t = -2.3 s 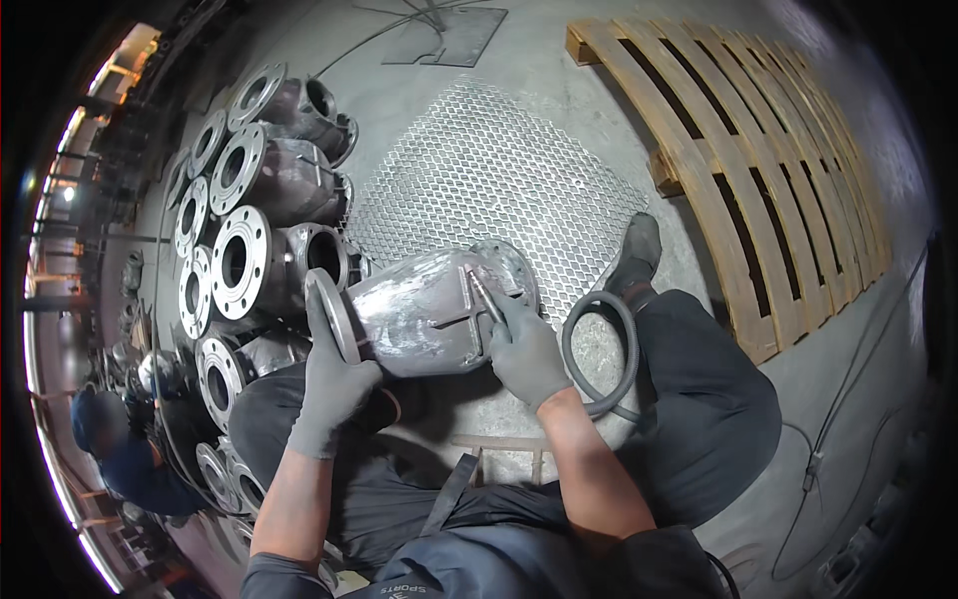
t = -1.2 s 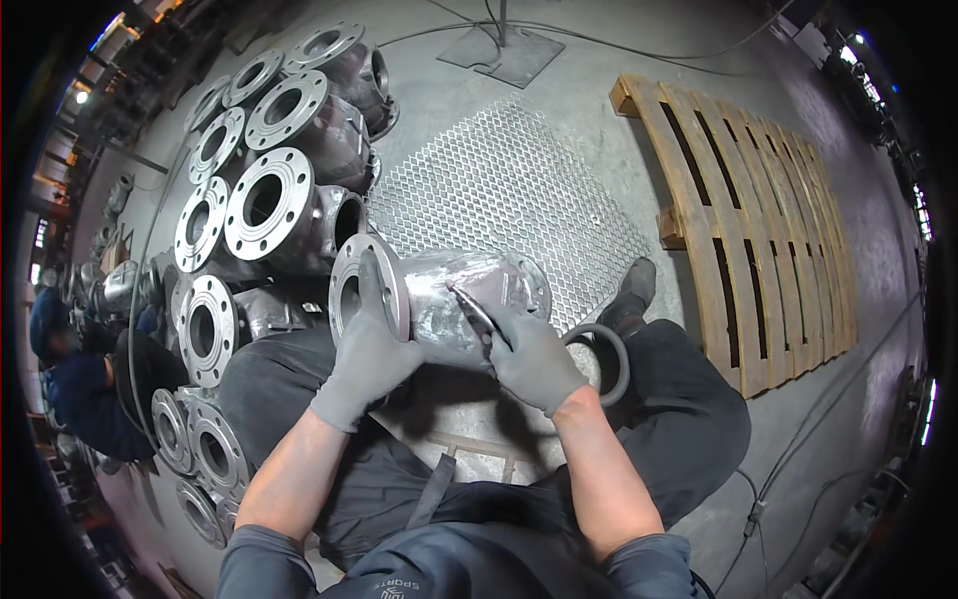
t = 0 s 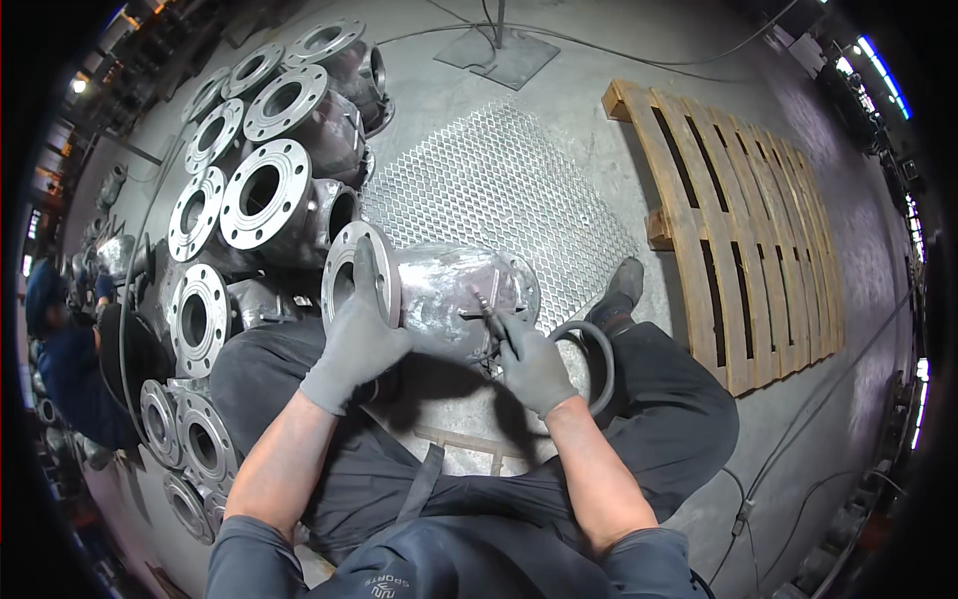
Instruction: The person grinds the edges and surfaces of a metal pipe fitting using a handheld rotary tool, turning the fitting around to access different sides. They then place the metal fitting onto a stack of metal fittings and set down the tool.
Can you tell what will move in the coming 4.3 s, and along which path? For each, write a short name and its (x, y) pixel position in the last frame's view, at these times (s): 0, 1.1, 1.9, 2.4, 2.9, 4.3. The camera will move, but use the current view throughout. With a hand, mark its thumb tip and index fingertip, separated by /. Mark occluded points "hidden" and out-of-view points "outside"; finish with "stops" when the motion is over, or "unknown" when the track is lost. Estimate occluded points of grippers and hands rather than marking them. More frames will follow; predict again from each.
handheld rotary grinder with hose: (495, 323) (492, 323) (475, 308) (461, 327) (437, 336) (491, 307)
left hand: (396, 329)/(354, 237) (402, 331)/(369, 239) (405, 324)/(359, 234) (403, 270)/(370, 232) (386, 275)/(372, 244) (371, 246)/(353, 228)
right hand: (507, 343)/(498, 313) (508, 345)/(500, 314) (493, 331)/(481, 293) (472, 361)/(469, 313) (453, 361)/(444, 314) (500, 330)/(500, 307)

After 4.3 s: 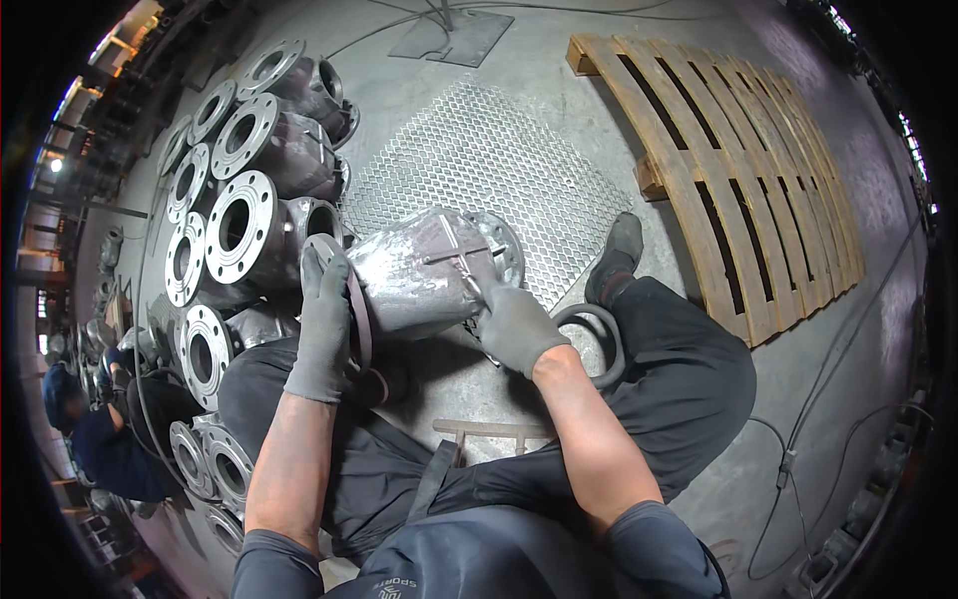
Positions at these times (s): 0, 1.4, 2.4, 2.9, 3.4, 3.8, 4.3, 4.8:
flanged metal pipe fitting: (415, 279) (414, 273) (415, 270) (416, 263) (416, 249) (408, 242) stops
handheld rotary grinder with hose: (474, 291) (449, 311) (475, 321) (518, 311) (510, 290) (505, 274) (502, 271) (511, 262)
left hand: (337, 255)/(324, 240) (341, 239)/(323, 232) (336, 233)/(324, 229) (355, 248)/(313, 231) (342, 210)/(320, 211) (330, 198)/(314, 207) (314, 216)/(313, 224) (325, 208)/(306, 226)
right hand: (488, 312)/(485, 289) (460, 345)/(463, 296) (496, 338)/(488, 304) (522, 325)/(518, 297) (515, 303)/(514, 280) (506, 286)/(507, 263) (505, 280)/(502, 262) (514, 270)/(510, 252)

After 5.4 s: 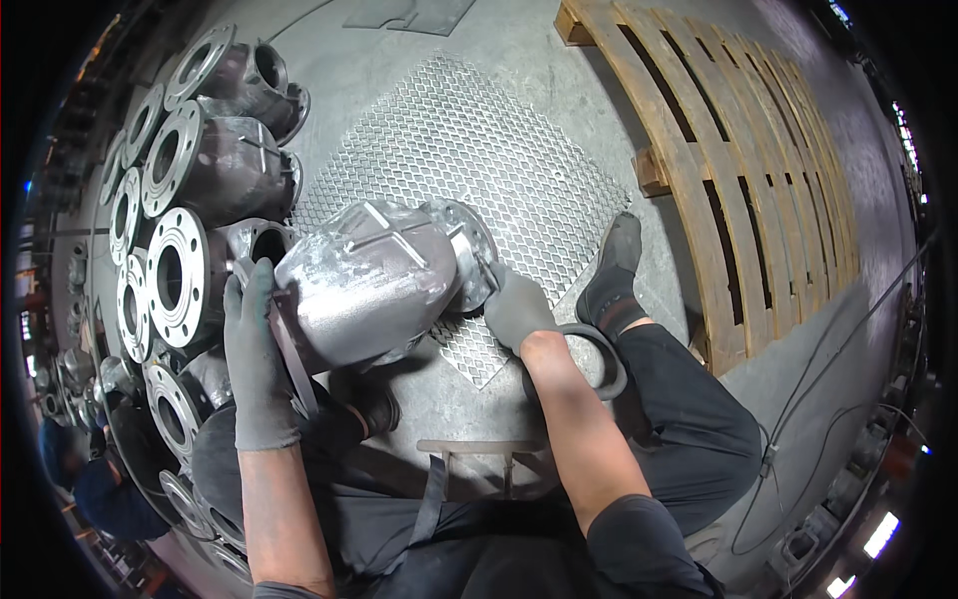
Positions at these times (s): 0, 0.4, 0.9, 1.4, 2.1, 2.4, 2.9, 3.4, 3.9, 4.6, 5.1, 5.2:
flanged metal pipe fitting: (364, 289) (367, 288) (364, 288) (367, 286) (359, 284) (354, 288) (357, 285) (361, 285) (368, 275) (376, 280) (369, 267) (363, 264)
handheld rotary grinder with hose: (494, 280) (511, 288) (514, 272) (470, 297) (468, 278) (460, 292) (433, 315) (444, 309) (435, 294) (481, 269) (493, 279) (486, 275)
left hand: (261, 267)/(252, 267) (265, 263)/(251, 264) (262, 262)/(253, 262) (238, 264)/(258, 259) (230, 265)/(251, 255) (227, 269)/(245, 258) (236, 260)/(258, 250) (245, 261)/(264, 253) (256, 243)/(270, 242) (273, 248)/(281, 247) (324, 319)/(250, 258) (317, 314)/(246, 257)
right hand: (497, 294)/(490, 270) (520, 293)/(512, 284) (519, 285)/(505, 270) (477, 310)/(482, 301) (469, 290)/(472, 273) (474, 300)/(471, 283) (441, 333)/(436, 291) (447, 334)/(446, 290) (445, 327)/(445, 282) (487, 288)/(474, 246) (502, 289)/(498, 274) (492, 284)/(490, 270)

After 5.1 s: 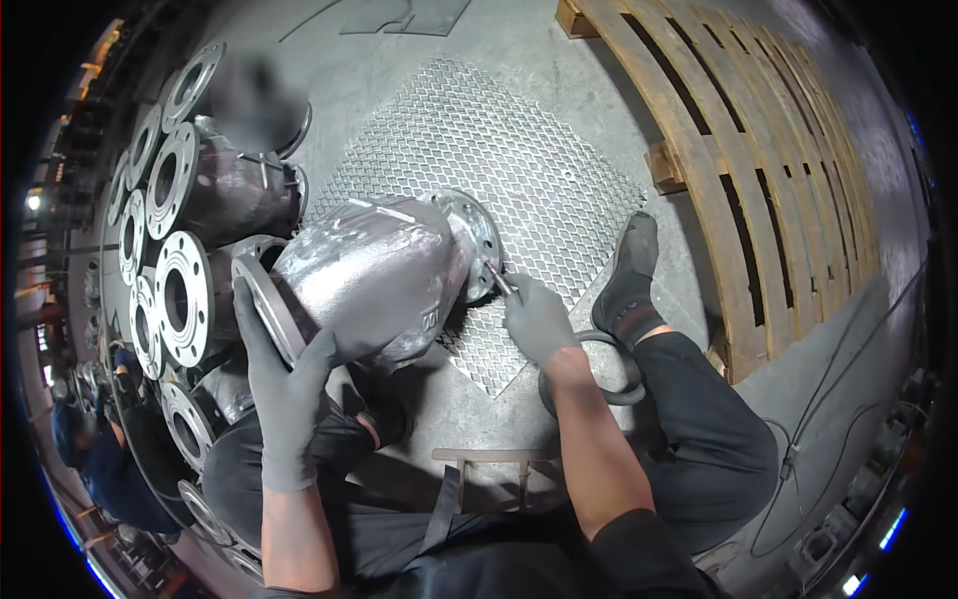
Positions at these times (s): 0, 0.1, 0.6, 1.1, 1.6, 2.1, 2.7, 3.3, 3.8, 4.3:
flanged metal pipe fitting: (367, 285) (360, 281) (349, 272) stops
handheld rotary grinder with hose: (503, 286) (495, 281) (463, 265) (465, 264) (472, 278) (492, 292) (486, 295) (486, 295) (498, 282) (485, 287)
left hand: (322, 340)/(247, 280) (314, 336)/(244, 279) (279, 312)/(230, 280) (275, 301)/(228, 270) (275, 300)/(235, 267) (278, 297)/(231, 276) (280, 290)/(234, 267) (278, 287)/(231, 260) (277, 286)/(232, 261) (267, 292)/(233, 261)
right hand: (512, 296)/(508, 280) (502, 291)/(499, 276) (463, 276)/(466, 262) (468, 278)/(473, 264) (471, 290)/(474, 280) (498, 300)/(498, 298) (490, 296)/(492, 298) (492, 298)/(494, 298) (506, 290)/(507, 294) (493, 295)/(490, 290)

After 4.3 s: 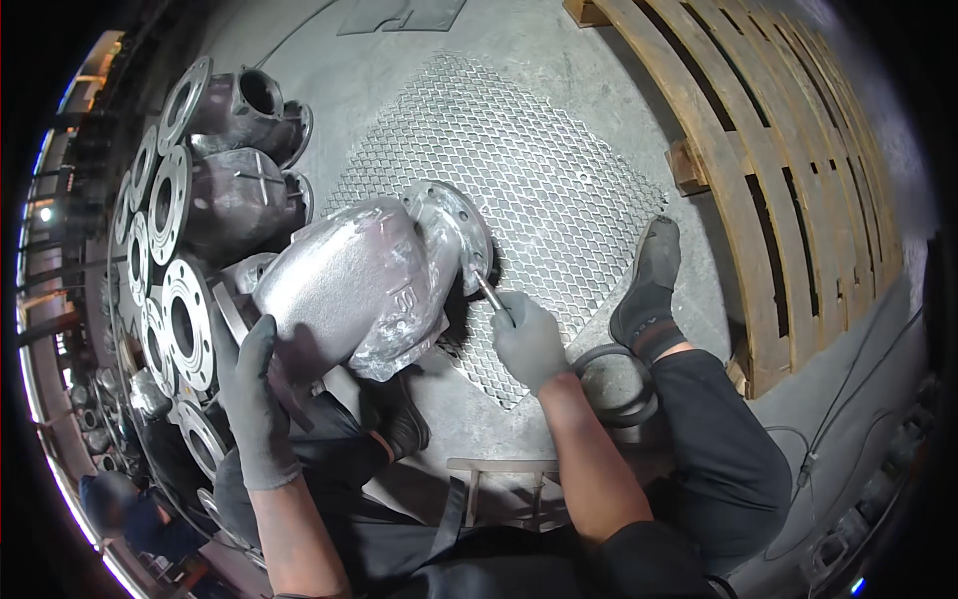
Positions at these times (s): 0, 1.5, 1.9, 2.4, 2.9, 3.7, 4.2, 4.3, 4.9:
handheld rotary grinder with hose: (495, 302) (421, 294) (460, 317) (456, 325) (435, 359) (435, 368) (450, 339) (438, 336) (461, 307)
left hand: (263, 328)/(231, 291) (259, 335)/(230, 297) (258, 330)/(230, 295) (253, 325)/(241, 296) (270, 313)/(243, 281) (269, 293)/(236, 286) stops
right hand: (503, 311)/(501, 305) (420, 320)/(425, 309) (460, 331)/(459, 320) (462, 336)/(462, 319) (444, 367)/(440, 348) (443, 381)/(444, 369) (475, 353)/(468, 341) (474, 340)/(462, 329) (488, 305)/(475, 300)

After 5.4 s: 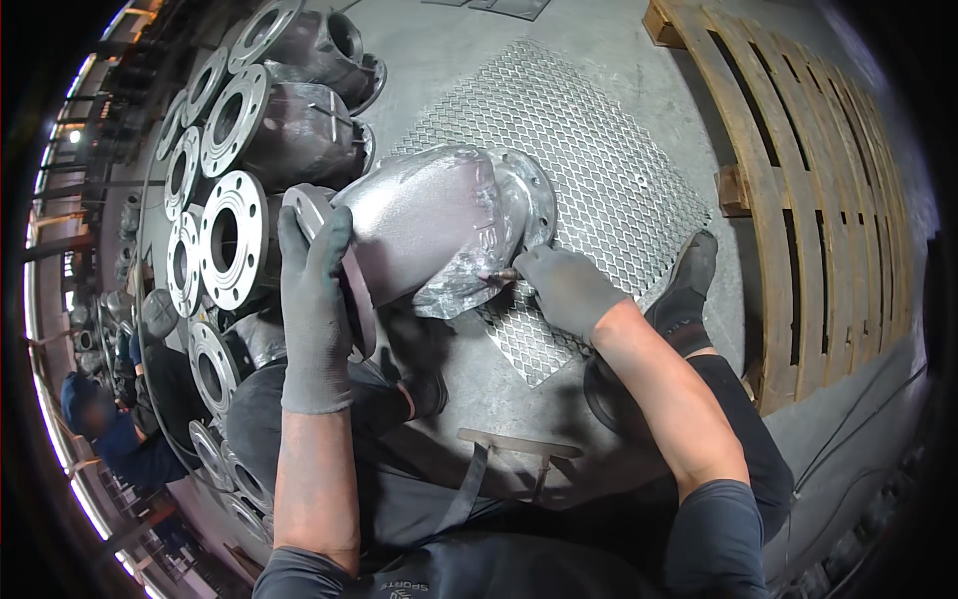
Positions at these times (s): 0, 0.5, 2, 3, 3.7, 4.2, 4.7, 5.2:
flanged metal pipe fitting: (416, 232) (410, 235) (407, 250) (398, 247) (390, 248) (384, 250) (392, 248) (392, 247)
handheld rotary grinder with hose: (515, 273) (482, 293) (532, 287) (423, 263) (413, 290) (411, 295) (411, 298) (430, 313)
left hand: (338, 215)/(308, 205) (341, 206)/(326, 200) (342, 244)/(350, 212) (334, 253)/(304, 237) (311, 260)/(295, 236) (309, 263)/(301, 240) (314, 254)/(292, 231) (319, 250)/(305, 233)
right hand: (538, 284)/(525, 275) (508, 317)/(507, 300) (508, 306)/(525, 293) (446, 275)/(427, 258) (439, 289)/(421, 283) (439, 285)/(426, 277) (439, 292)/(422, 282) (447, 336)/(452, 309)

